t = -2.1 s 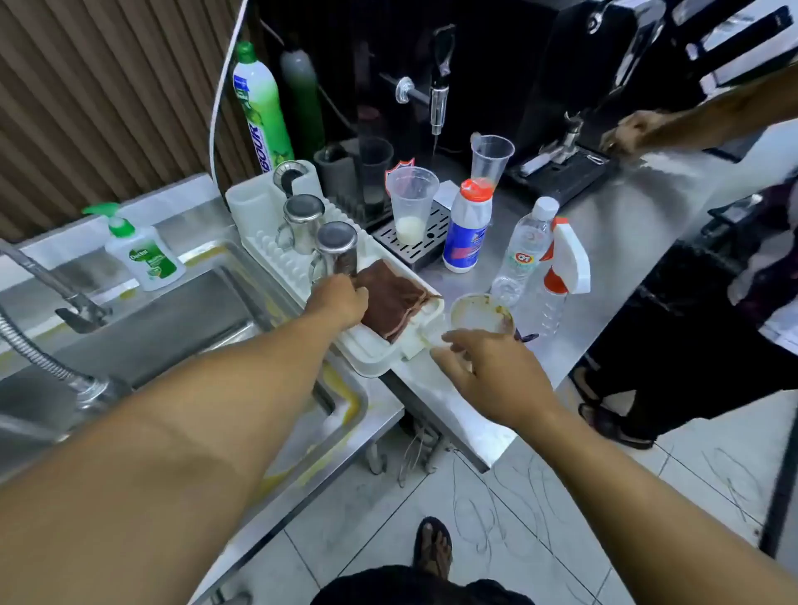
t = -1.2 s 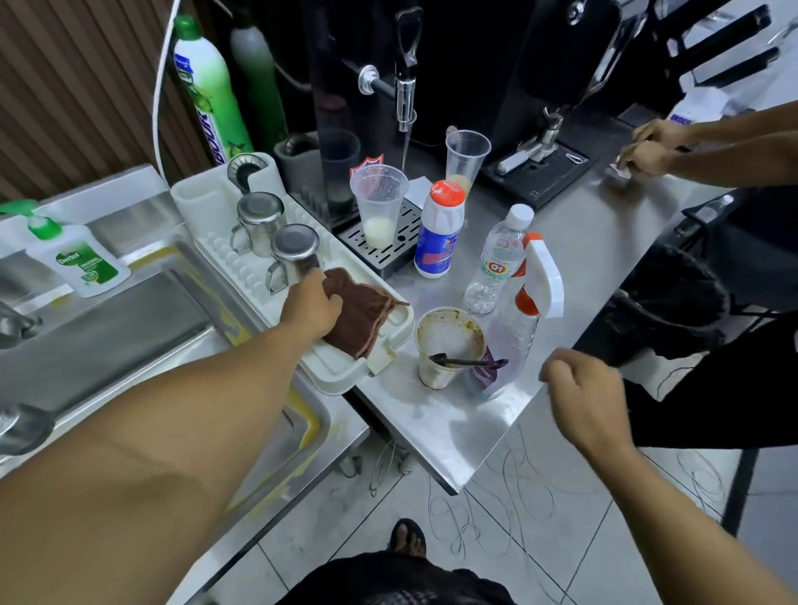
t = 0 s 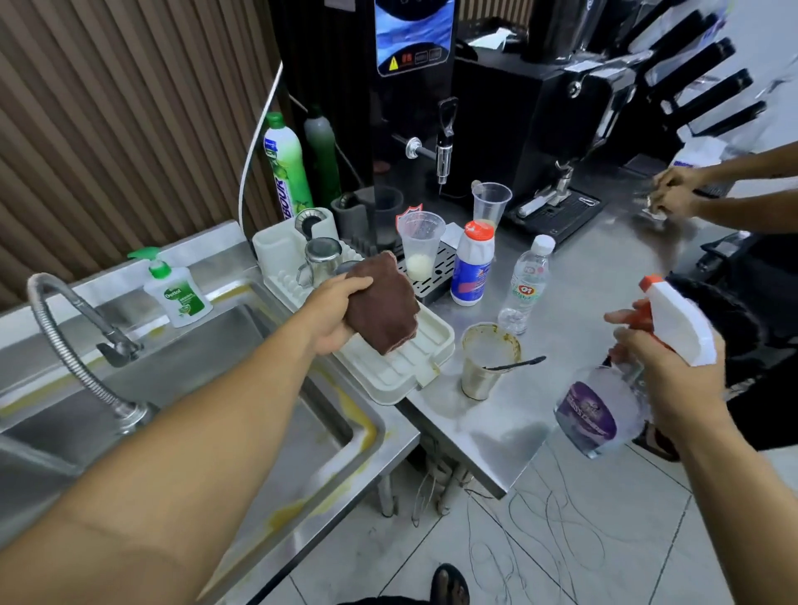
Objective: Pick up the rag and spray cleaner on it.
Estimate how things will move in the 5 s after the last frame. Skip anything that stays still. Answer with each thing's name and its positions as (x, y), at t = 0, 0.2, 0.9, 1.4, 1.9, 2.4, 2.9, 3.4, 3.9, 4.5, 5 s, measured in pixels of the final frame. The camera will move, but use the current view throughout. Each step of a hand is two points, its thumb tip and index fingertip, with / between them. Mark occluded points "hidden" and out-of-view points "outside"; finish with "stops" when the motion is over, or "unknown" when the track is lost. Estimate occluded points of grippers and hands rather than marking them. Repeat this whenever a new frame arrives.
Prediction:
brown rag: (382, 303) (369, 300) (349, 303) (342, 273) (347, 265) (343, 258) (346, 240) (344, 235) (347, 235) (348, 246) (352, 250)
clear spray bottle with white trigger head: (630, 374) (629, 427) (445, 419) (467, 366) (472, 385) (461, 383) (475, 381) (474, 382) (485, 372) (460, 366) (457, 368)
left hand: (371, 283)/(381, 276) (357, 277)/(380, 274) (335, 260)/(364, 269) (326, 230)/(354, 242) (328, 218)/(358, 233) (324, 210)/(353, 225) (322, 188)/(355, 204) (323, 182)/(357, 199) (325, 183)/(359, 200) (330, 197)/(361, 212) (334, 203)/(363, 217)
right hand: (622, 336)/(632, 292) (620, 379)/(613, 335) (408, 370)/(414, 373) (426, 314)/(430, 317) (426, 332)/(424, 333) (419, 334)/(417, 333) (434, 322)/(436, 327) (430, 324)/(434, 327) (442, 315)/(444, 315) (417, 317)/(418, 318) (420, 321)/(419, 323)

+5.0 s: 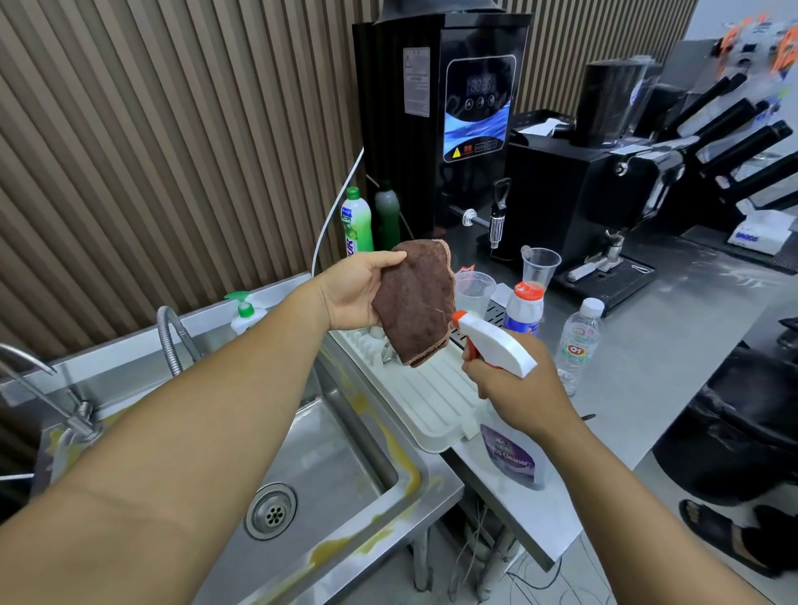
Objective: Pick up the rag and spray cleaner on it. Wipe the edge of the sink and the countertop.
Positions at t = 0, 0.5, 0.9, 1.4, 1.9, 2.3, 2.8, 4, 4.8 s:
brown rag: (415, 301) (411, 298) (418, 323) (412, 345) (401, 351) (408, 351) (414, 355) (380, 377) (154, 466)
clear spray bottle with white trigger head: (509, 405) (528, 412) (529, 392) (532, 410) (536, 400) (534, 400) (534, 405) (539, 374) hidden
left hand: (404, 261)/(426, 274) (399, 259)/(424, 271) (409, 285)/(434, 296) (401, 307)/(426, 319) (392, 315)/(413, 325) (397, 315)/(420, 327) (405, 319)/(427, 328) (367, 342)/(370, 355) (110, 455)/(139, 433)
right hand: (474, 365)/(473, 366) (490, 359)/(493, 365) (509, 353)/(511, 341) (511, 374)/(518, 364) (514, 354)/(528, 344) (514, 357)/(528, 350) (529, 371)/(545, 357) (400, 331)/(410, 341) (144, 402)/(162, 404)

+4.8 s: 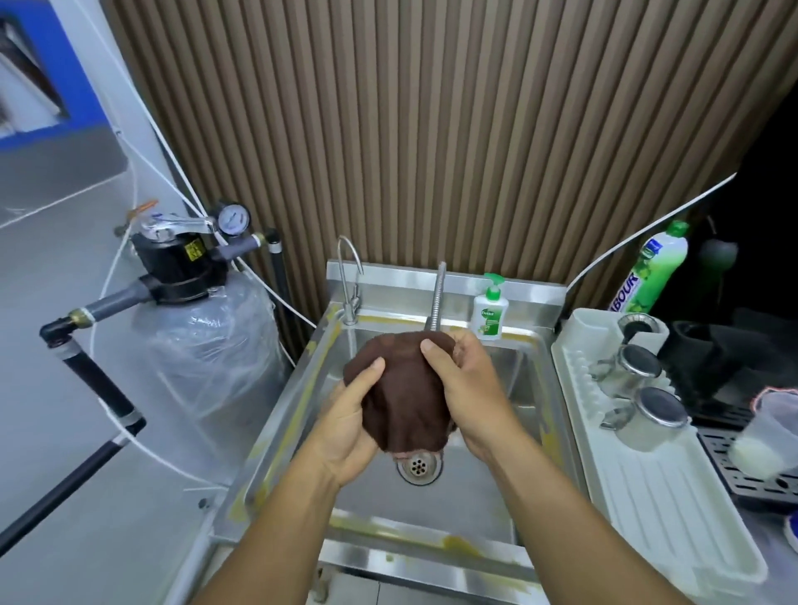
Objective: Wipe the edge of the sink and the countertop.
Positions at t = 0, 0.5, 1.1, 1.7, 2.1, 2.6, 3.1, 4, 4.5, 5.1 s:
brown rag: (404, 390) (333, 351) (384, 332) (341, 265) (359, 267) (343, 268) (382, 273) (371, 288) (368, 297) (414, 327)
flexible metal faucet hose: (440, 284) (440, 267) (493, 261) (480, 272) stops
left hand: (386, 364)/(403, 357) (316, 324)/(339, 328) (367, 309)/(389, 319) (354, 257)/(347, 267) (383, 267)/(364, 263) (364, 261)/(341, 260) (398, 289)/(384, 265) (378, 300)/(364, 277) (357, 279)/(365, 285) (414, 343)/(421, 319)
right hand: (423, 341)/(429, 349) (430, 335)/(432, 354) (525, 289)/(513, 320) (440, 316)/(449, 317) (422, 322)/(434, 321) (431, 309)/(434, 316) stops

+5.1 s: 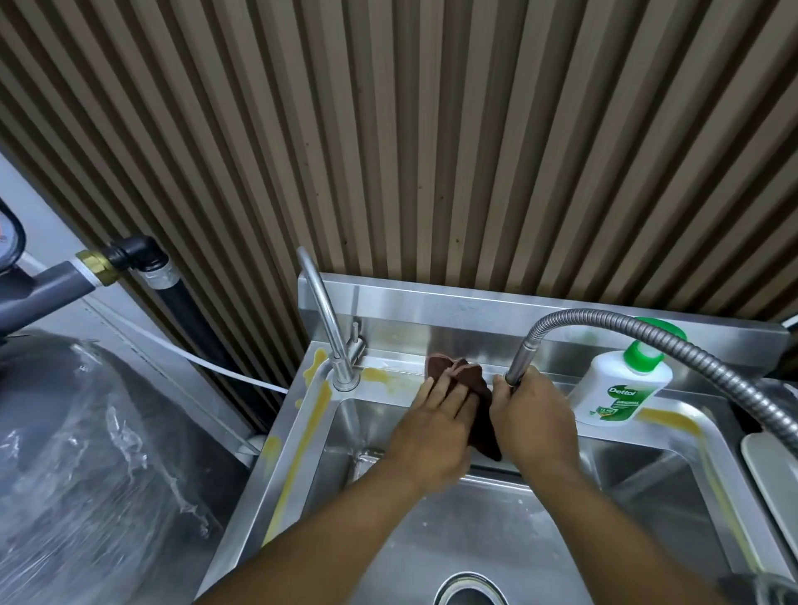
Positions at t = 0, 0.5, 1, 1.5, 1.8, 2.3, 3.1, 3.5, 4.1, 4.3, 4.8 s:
brown rag: (464, 399) (439, 396) (428, 387) (443, 391) (453, 388) (404, 382) (442, 398) (446, 399) (394, 385) (417, 387) (437, 389)
left hand: (467, 435)/(477, 383) (452, 443)/(442, 411) (452, 447)/(439, 386) (459, 442)/(476, 377) (480, 451)/(490, 379) (432, 411)/(400, 355) (452, 432)/(460, 392) (449, 430)/(459, 394) (440, 445)/(401, 358) (473, 442)/(429, 363) (470, 422)/(460, 370)

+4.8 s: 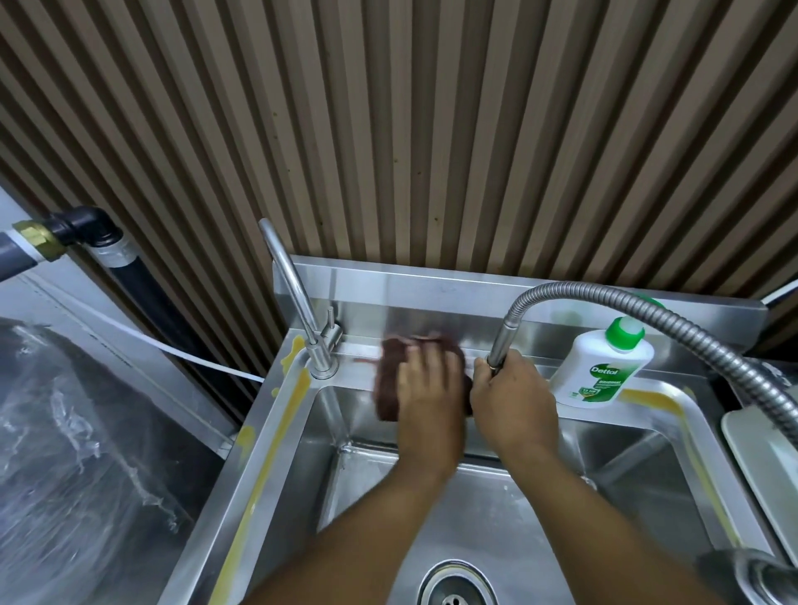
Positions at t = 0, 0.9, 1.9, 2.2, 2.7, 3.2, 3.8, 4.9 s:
brown rag: (419, 375) (354, 396) (352, 400) (360, 401) (437, 418) (379, 430) (234, 322) (304, 368)
left hand: (453, 408)/(442, 355) (376, 439)/(366, 378) (366, 408)/(364, 379) (361, 403)/(362, 384) (434, 429)/(441, 410) (369, 437)/(363, 415) (249, 342)/(257, 334) (299, 354)/(283, 328)
right hand: (484, 356)/(490, 368) (482, 355)/(487, 369) (483, 357)/(488, 367) (483, 355)/(486, 368) (484, 356)/(490, 366) (482, 355)/(486, 368) (371, 401)/(419, 346) (370, 424)/(360, 357)

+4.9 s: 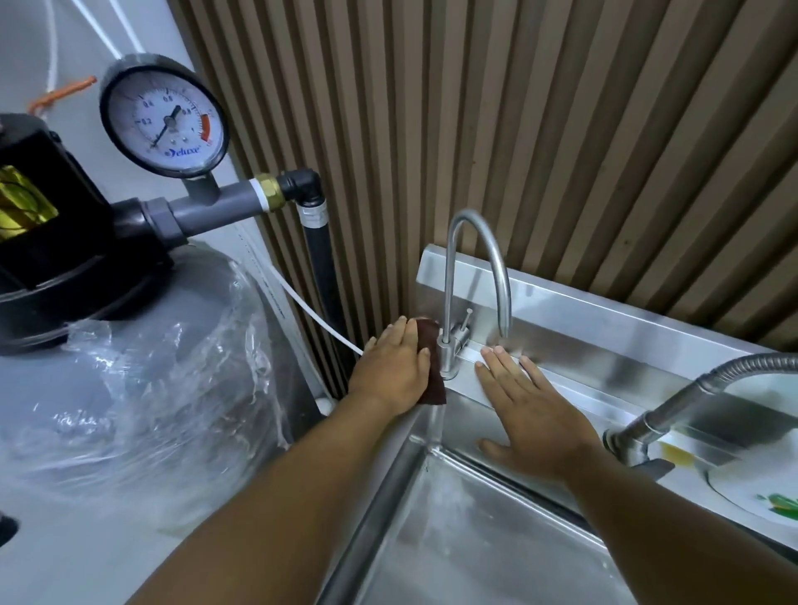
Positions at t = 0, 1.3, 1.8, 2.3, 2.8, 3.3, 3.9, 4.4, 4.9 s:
brown rag: (424, 362) (427, 379) (427, 375) (429, 382) (400, 408) (362, 438) (425, 380) (346, 471) (396, 390)
left hand: (424, 347)/(412, 317) (453, 404)/(428, 340) (437, 386)/(425, 341) (437, 391)/(428, 342) (418, 436)/(405, 380) (393, 485)/(388, 433) (441, 392)/(430, 326) (381, 516)/(369, 455) (425, 411)/(421, 354)
right hand: (479, 441)/(481, 367) (480, 432)/(482, 360) (478, 429)/(480, 359) (482, 430)/(485, 363) (492, 420)/(486, 362) stops

